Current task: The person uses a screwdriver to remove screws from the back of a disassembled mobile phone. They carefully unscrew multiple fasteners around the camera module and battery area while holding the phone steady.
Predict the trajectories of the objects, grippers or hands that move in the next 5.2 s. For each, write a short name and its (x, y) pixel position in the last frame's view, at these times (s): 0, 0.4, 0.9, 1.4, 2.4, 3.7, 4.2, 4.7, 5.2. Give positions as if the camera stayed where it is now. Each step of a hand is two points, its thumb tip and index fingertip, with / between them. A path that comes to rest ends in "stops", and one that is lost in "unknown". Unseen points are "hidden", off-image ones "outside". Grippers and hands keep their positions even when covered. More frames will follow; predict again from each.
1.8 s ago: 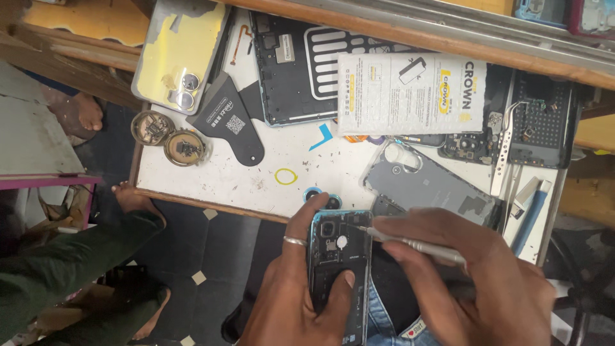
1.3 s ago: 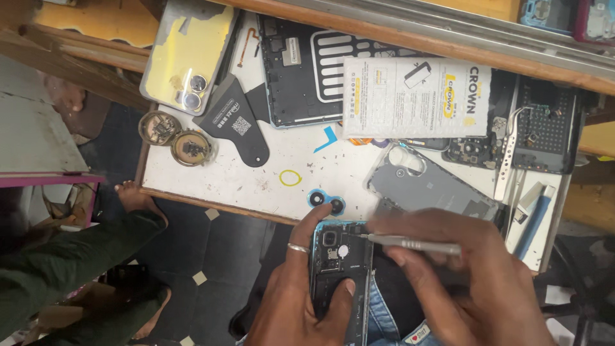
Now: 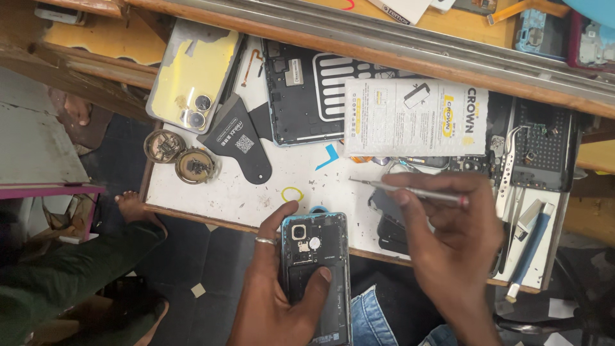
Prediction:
opened blue-edged smartphone: (316, 284) (327, 286) (340, 302) (340, 295) (336, 302) (307, 279) (305, 267) (325, 290) (330, 298)
silver screwdriver with red cap: (411, 191) (401, 230) (413, 241) (410, 238) (397, 266) (384, 169) (392, 182) (373, 225) (378, 231)
left hand: (324, 272)/(296, 202) (336, 270)/(312, 206) (347, 287)/(327, 221) (345, 281)/(325, 220) (337, 289)/(322, 224) (310, 262)/(293, 203) (310, 254)/(289, 190) (329, 277)/(310, 209) (336, 283)/(314, 215)
right hand: (405, 192)/(426, 180) (407, 232)/(424, 214) (423, 244)/(438, 220) (416, 239)/(433, 219) (382, 263)/(393, 237) (376, 174)/(396, 163) (389, 186)/(411, 173) (375, 232)/(398, 213) (380, 241)/(405, 221)

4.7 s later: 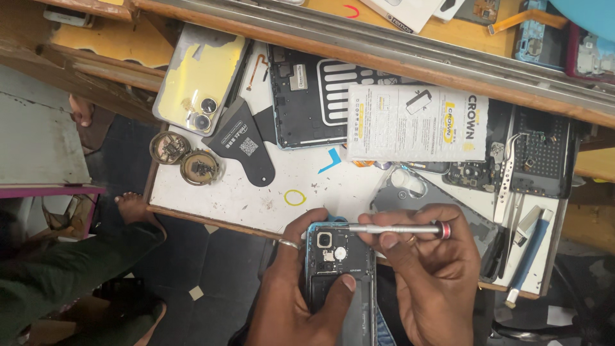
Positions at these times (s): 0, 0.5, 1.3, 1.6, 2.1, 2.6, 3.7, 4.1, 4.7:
opened blue-edged smartphone: (340, 291) (345, 299) (350, 302) (345, 318) (346, 320) (343, 294) (316, 291) (331, 307) (327, 301)
silver screwdriver with red cap: (386, 229) (391, 235) (391, 270) (386, 276) (389, 278) (400, 244) (364, 258) (378, 275) (371, 268)
left hand: (344, 279)/(324, 212) (351, 285)/(328, 218) (351, 294)/(338, 227) (344, 310)/(332, 240) (344, 317)/(334, 244) (339, 290)/(331, 218) (324, 276)/(306, 214) (341, 292)/(324, 225) (336, 285)/(316, 224)
right hand: (389, 236)/(412, 218) (394, 244)/(418, 225) (378, 280)/(402, 245) (383, 285)/(395, 244) (380, 288)/(403, 249) (383, 243)/(414, 229) (373, 258)/(388, 236) (384, 276)/(402, 253) (376, 268)/(393, 248)

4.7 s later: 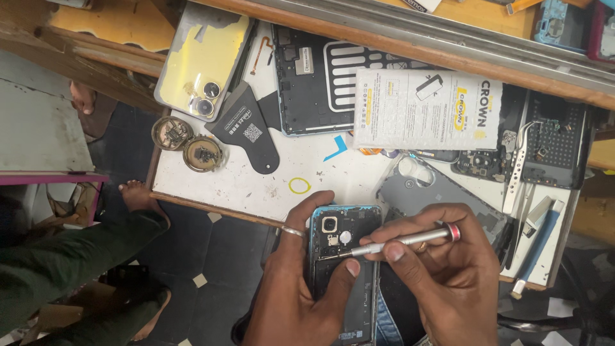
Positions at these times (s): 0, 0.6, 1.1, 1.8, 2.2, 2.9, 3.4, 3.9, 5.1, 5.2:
opened blue-edged smartphone: (343, 278) (343, 282) (340, 279) (341, 287) (348, 284) (337, 275) (328, 280) (285, 249) (306, 270) (305, 270)
silver screwdriver with red cap: (389, 245) (387, 251) (355, 279) (370, 288) (376, 290) (481, 244) (437, 197) (370, 155) (370, 234) (369, 234)
left hand: (353, 262)/(331, 197) (350, 267)/(330, 205) (345, 268)/(324, 203) (344, 274)/(323, 210) (349, 279)/(330, 206) (346, 261)/(326, 201) (338, 263)/(335, 231) (295, 230)/(294, 217) (316, 254)/(312, 229) (314, 251)/(312, 231)
right hand: (395, 245)/(413, 224) (391, 253)/(409, 232) (347, 293)/(374, 264) (353, 298)/(372, 264) (360, 288)/(376, 260) (482, 224)/(518, 210) (432, 199)/(458, 194) (363, 159)/(384, 145) (375, 235)/(395, 211) (373, 236)/(394, 212)

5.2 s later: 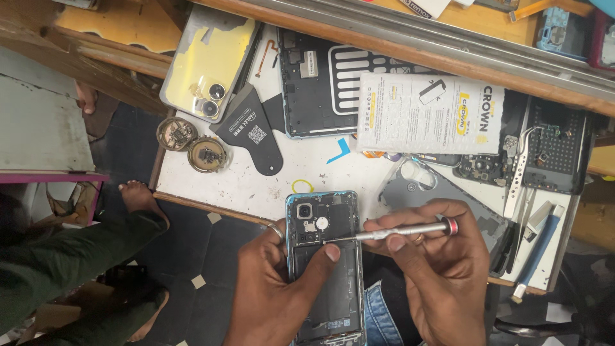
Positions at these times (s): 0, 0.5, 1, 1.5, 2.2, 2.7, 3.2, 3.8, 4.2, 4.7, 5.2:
opened blue-edged smartphone: (326, 268) (322, 269) (326, 271) (324, 273) (327, 275) (331, 279) (329, 280) (330, 278) (335, 278) (339, 278) (316, 269)
silver screwdriver with red cap: (391, 233) (387, 235) (391, 238) (387, 241) (396, 246) (400, 249) (405, 259) (383, 281) (389, 284) (393, 282) (413, 200)
left hand: (336, 250)/(332, 229) (332, 253)/(329, 228) (336, 254)/(335, 233) (332, 258)/(332, 239) (334, 256)/(335, 239) (339, 263)/(337, 238) (338, 263)/(337, 241) (337, 265)/(334, 239) (343, 263)/(340, 241) (346, 266)/(345, 234) (322, 248)/(318, 226)
right hand: (395, 235)/(416, 211) (392, 239)/(412, 212) (395, 241)/(414, 217) (389, 243)/(407, 222) (398, 246)/(419, 223) (402, 250)/(423, 222) (401, 259)/(430, 239) (372, 298)/(386, 275) (376, 284)/(384, 272) (370, 291)/(393, 281) (414, 205)/(433, 201)

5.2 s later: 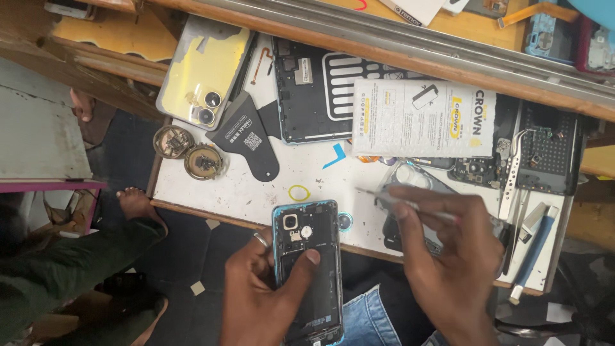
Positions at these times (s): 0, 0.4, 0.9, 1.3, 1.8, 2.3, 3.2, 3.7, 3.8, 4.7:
opened blue-edged smartphone: (308, 274) (298, 265) (304, 258) (315, 261) (313, 264) (315, 267) (315, 268) (314, 268) (315, 268) (337, 287)
silver screwdriver with red cap: (404, 204) (392, 189) (383, 222) (367, 225) (364, 229) (367, 236) (370, 244) (327, 259) (336, 260) (379, 272)
left hand: (314, 253)/(311, 231) (303, 244)/(302, 222) (310, 239)/(309, 216) (320, 246)/(321, 220) (320, 249)/(322, 225) (306, 239)/(314, 227) (294, 234)/(315, 236) (295, 240)/(295, 265) (297, 239)/(297, 264) (317, 257)/(327, 262)
right hand: (405, 208)/(423, 204) (386, 192)/(405, 185) (391, 219)/(408, 210) (371, 225)/(388, 212) (365, 229)/(384, 216) (362, 237)/(391, 227) (366, 244)/(397, 235) (341, 279)/(341, 258) (344, 277)/(348, 249) (350, 283)/(371, 254)

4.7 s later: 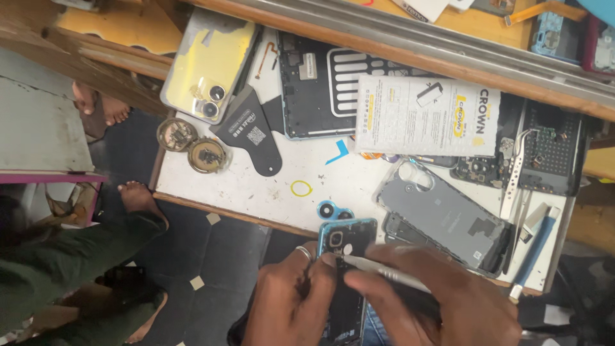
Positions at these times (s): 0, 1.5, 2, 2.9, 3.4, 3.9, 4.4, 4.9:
opened blue-edged smartphone: (344, 285) (392, 312) (378, 326) (279, 273) (301, 281) (310, 282) (314, 283) (319, 280)
silver screwdriver with red cap: (384, 272) (515, 303) (458, 288) (380, 199) (410, 240) (420, 241) stops
left hand: (325, 257)/(334, 261) (243, 251)/(327, 286) (379, 318)/(403, 298) (286, 230)/(300, 228) (331, 252)/(333, 248) (341, 249)/(341, 250) (346, 252)/(345, 252) (350, 250)/(350, 254)
right hand: (356, 281)/(377, 255) (469, 306)/(480, 284) (450, 227)/(446, 230) (377, 198)/(401, 184) (415, 233)/(437, 223) (423, 231)/(444, 223) (423, 234)/(441, 226) (424, 232)/(449, 229)

